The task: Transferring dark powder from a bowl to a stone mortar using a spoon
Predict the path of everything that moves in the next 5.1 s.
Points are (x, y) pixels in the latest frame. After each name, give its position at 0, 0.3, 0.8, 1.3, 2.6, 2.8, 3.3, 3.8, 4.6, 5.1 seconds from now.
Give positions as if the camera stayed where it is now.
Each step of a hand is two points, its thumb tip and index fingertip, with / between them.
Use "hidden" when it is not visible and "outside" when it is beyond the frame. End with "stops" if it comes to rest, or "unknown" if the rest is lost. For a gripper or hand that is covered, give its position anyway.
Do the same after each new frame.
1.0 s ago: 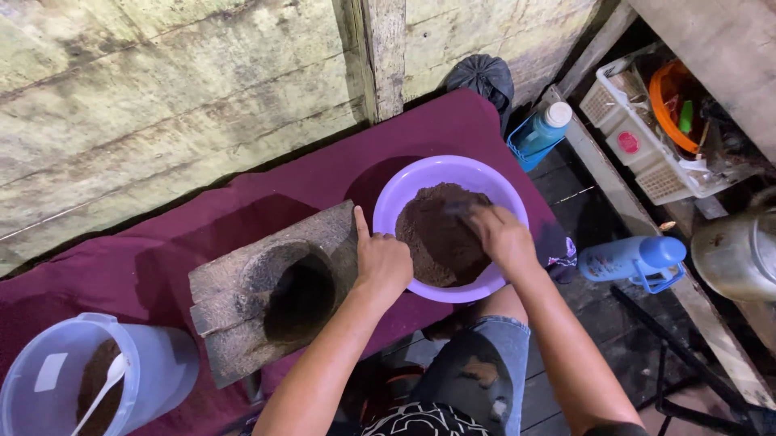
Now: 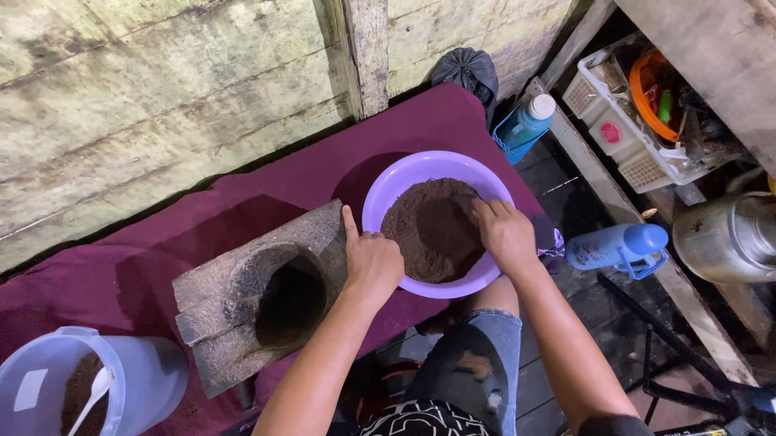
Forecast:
gray block-shaped stone mortar: (267, 297) (267, 297) (267, 297) (262, 262) (238, 206) stops
purple plastic bowl of dark powder: (440, 224) (439, 222) (439, 222) (439, 222) (439, 222) (439, 222) (441, 224) (347, 319) (295, 339) (314, 321)
metal spoon: (469, 210) (487, 211) (487, 211) (487, 211) (487, 211) (487, 211) (487, 211) (487, 211) (403, 270) (350, 306)
left hand: (393, 255)/(385, 261) (399, 253)/(390, 254) (162, 358)/(157, 329) (158, 287)/(169, 255) (198, 296)/(186, 283) (300, 314)/(301, 294) (367, 230)/(366, 221) (266, 347)/(268, 332) (228, 371)/(239, 357) (242, 354)/(250, 345)
right hand: (475, 214)/(476, 207) (497, 225)/(522, 190) (371, 245)/(364, 213) (331, 197)/(336, 167) (395, 244)/(379, 235) (498, 256)/(487, 248) (502, 237)/(508, 223) (424, 317)/(425, 297) (345, 299)/(341, 288) (340, 344)/(349, 340)

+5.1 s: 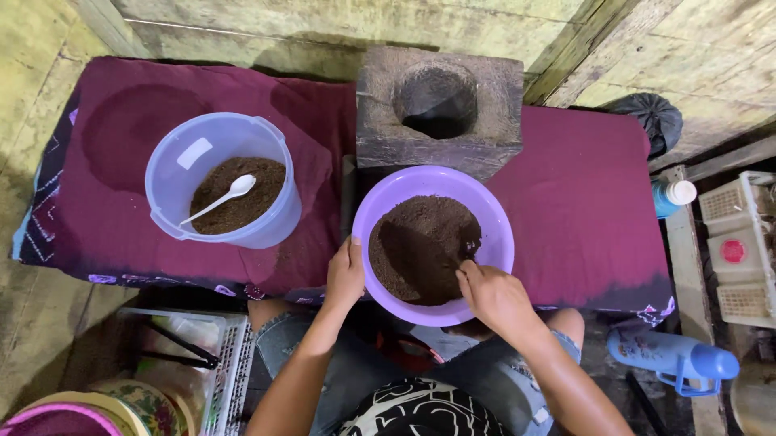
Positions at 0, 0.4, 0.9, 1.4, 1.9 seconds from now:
metal spoon: (467, 253) (430, 272) (447, 254) (463, 237) (477, 222)
right hand: (461, 275)/(467, 276) (440, 283)/(438, 279) (455, 207)/(458, 211) (481, 227)/(474, 220) (489, 235)/(491, 232)

